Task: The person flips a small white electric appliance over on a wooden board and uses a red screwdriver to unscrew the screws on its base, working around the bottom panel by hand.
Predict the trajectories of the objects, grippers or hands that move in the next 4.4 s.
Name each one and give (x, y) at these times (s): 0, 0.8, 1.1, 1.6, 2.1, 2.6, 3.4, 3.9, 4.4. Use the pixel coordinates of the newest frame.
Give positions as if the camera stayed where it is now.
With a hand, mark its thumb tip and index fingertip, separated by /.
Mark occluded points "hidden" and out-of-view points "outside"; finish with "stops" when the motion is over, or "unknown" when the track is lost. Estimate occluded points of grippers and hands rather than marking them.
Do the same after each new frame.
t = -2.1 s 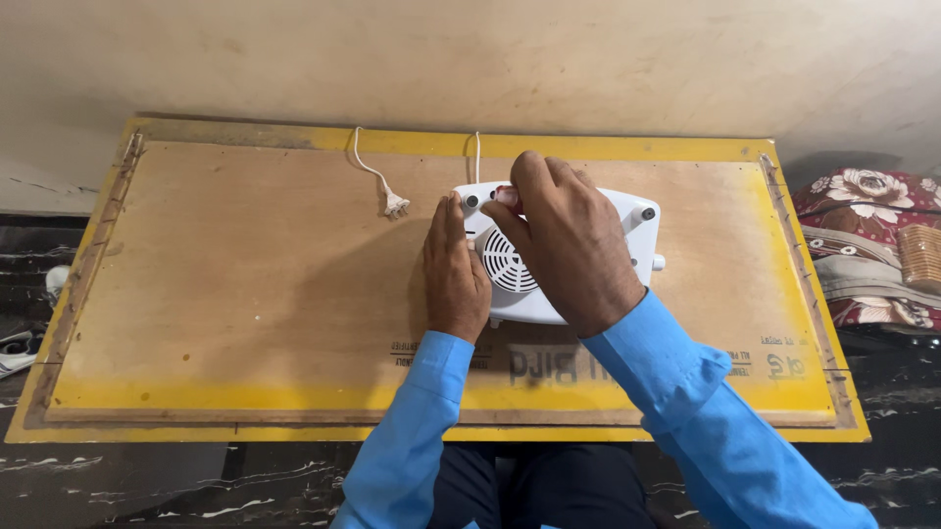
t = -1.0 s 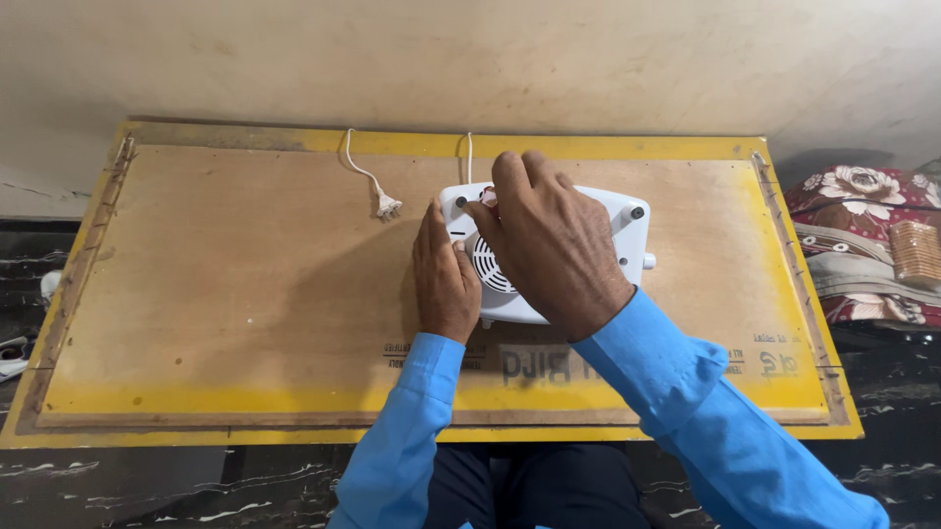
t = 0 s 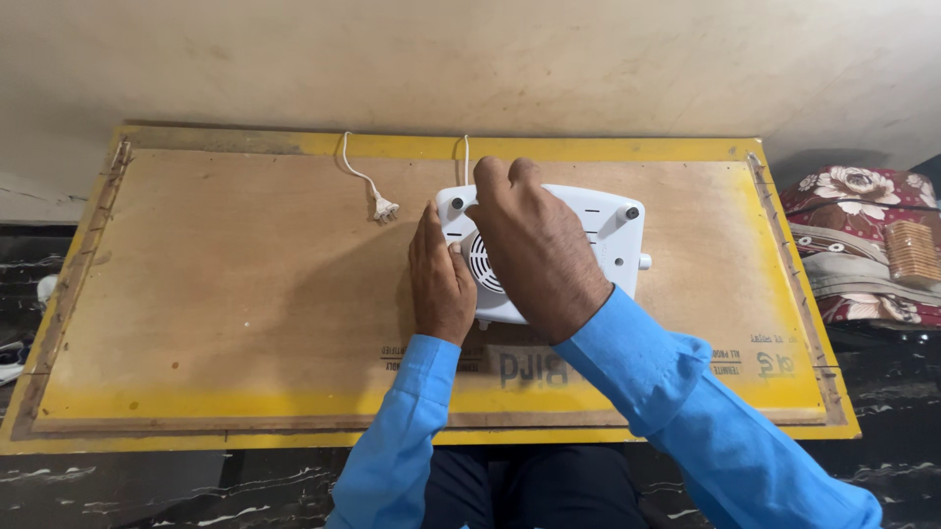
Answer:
right hand: (477, 218)/(493, 191) (513, 228)/(477, 183) (465, 216)/(506, 195) (520, 231)/(480, 201) (458, 217)/(493, 154) (505, 213)/(494, 194) (471, 222)/(506, 206) (506, 224)/(492, 216) (460, 245)/(487, 175)

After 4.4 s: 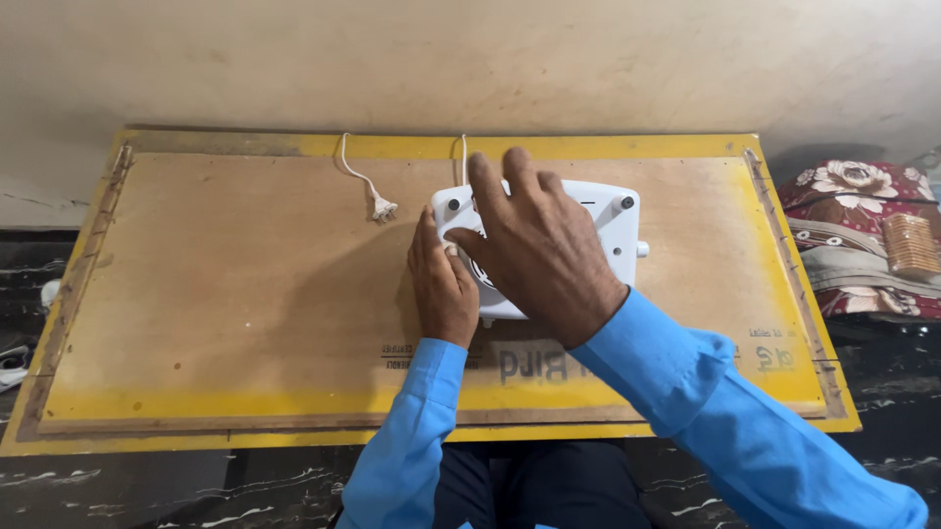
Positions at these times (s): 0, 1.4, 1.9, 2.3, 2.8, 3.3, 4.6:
right hand: (458, 242)/(483, 173) (510, 226)/(485, 192) (471, 231)/(486, 153) (487, 222)/(491, 196) (485, 245)/(464, 179) (494, 218)/(490, 205) (470, 226)/(502, 198)

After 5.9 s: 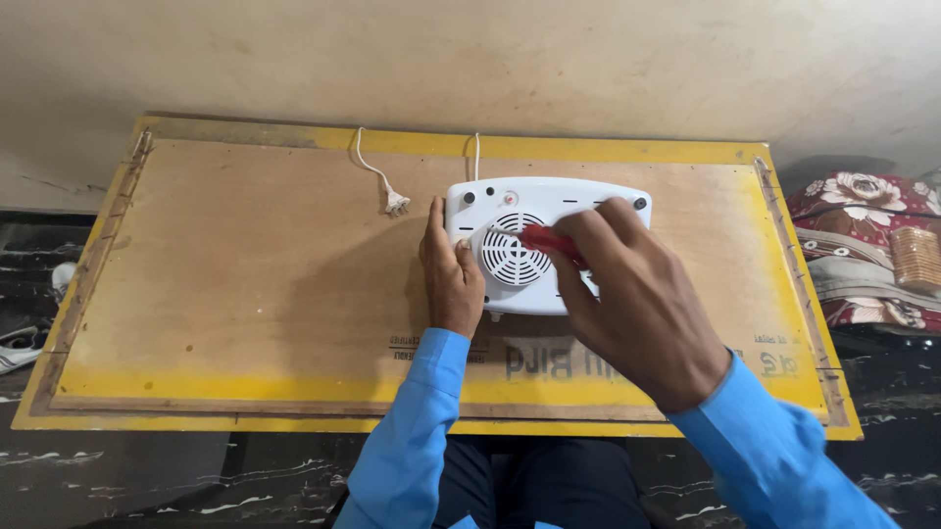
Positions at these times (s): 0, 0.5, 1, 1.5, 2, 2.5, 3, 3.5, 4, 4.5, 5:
red-handled screwdriver: (535, 237) (541, 309) (503, 314) (490, 308) (492, 311) (490, 312) (491, 313) (492, 313) (494, 314) (491, 319) (488, 322)
left hand: (461, 245)/(435, 199) (461, 245)/(441, 200) (462, 242)/(443, 197) (461, 243)/(442, 198) (460, 245)/(441, 200) (465, 245)/(431, 192) (484, 191)/(475, 178) stops
right hand: (559, 260)/(563, 239) (566, 335)/(570, 312) (522, 348)/(518, 320) (507, 352)/(488, 315) (488, 358)/(485, 332) (476, 338)/(508, 329) (478, 351)/(494, 341) (521, 368)/(492, 343) (469, 372)/(483, 310) (496, 374)/(486, 342) (497, 370)/(474, 323)

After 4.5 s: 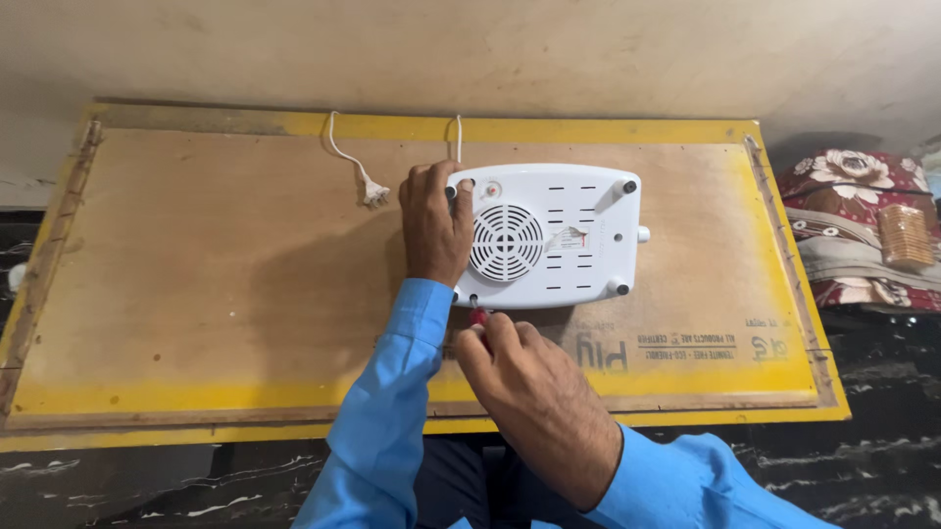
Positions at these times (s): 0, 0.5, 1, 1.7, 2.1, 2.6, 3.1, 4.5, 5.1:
right hand: (487, 374)/(475, 342) (488, 370)/(462, 322) (496, 362)/(487, 336) (462, 361)/(492, 303) (488, 363)/(467, 338) (454, 362)/(483, 309) (459, 362)/(462, 302) (494, 362)/(473, 329) (469, 366)/(470, 314)

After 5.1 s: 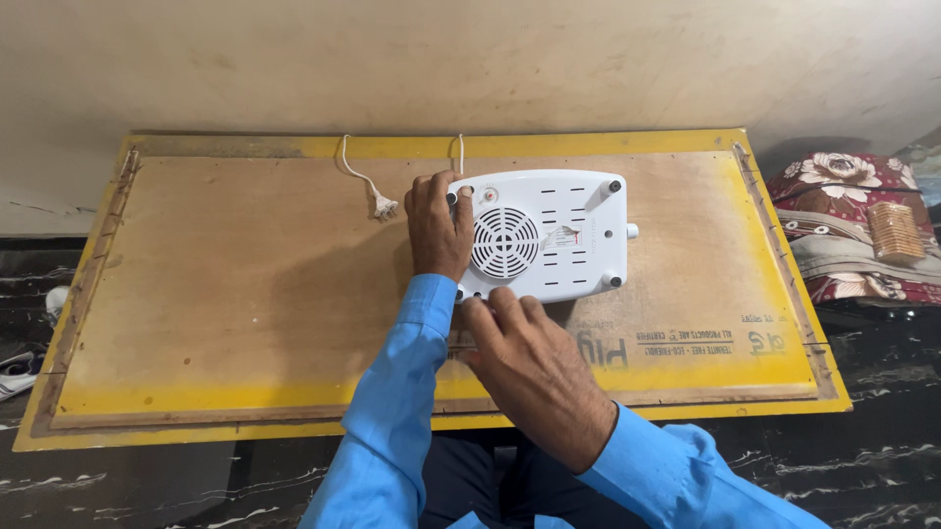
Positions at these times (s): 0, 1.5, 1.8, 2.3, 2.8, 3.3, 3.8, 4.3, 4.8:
red-handled screwdriver: hidden (535, 297) (666, 252) (678, 248) (667, 247) (659, 247) (641, 242) stops
right hand: (474, 361)/(473, 311) (555, 327)/(538, 299) (682, 270)/(689, 242) (699, 263)/(708, 234) (686, 261)/(698, 232) (673, 256)/(681, 232) (640, 241)/(662, 225) (647, 246)/(671, 244) (648, 243)/(670, 243)

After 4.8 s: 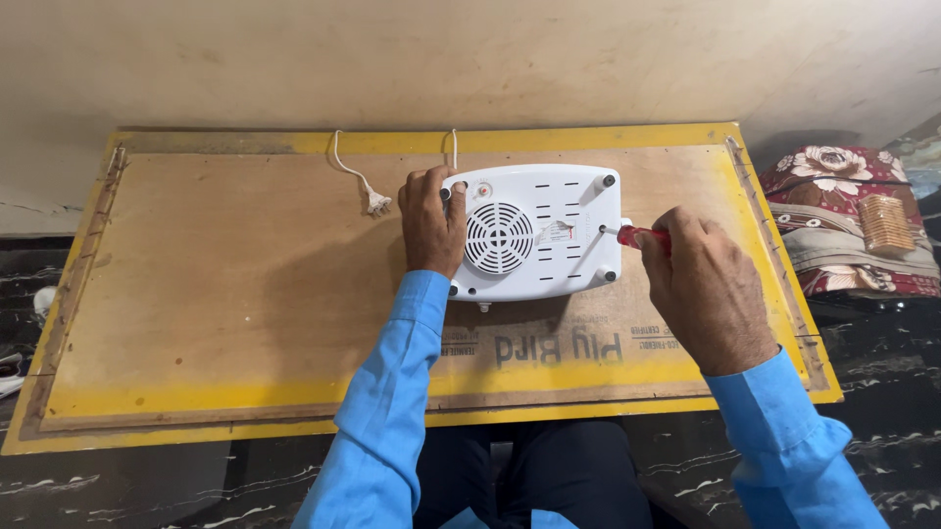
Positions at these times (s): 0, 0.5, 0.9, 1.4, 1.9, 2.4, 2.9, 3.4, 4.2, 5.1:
right hand: (641, 237)/(664, 237) (651, 250)/(656, 218) (650, 251)/(654, 236) (641, 261)/(646, 249) (645, 249)/(671, 243) (648, 261)/(648, 247) (648, 258)/(649, 239) (644, 244)/(661, 228) (651, 246)/(652, 218) (638, 251)/(658, 207)

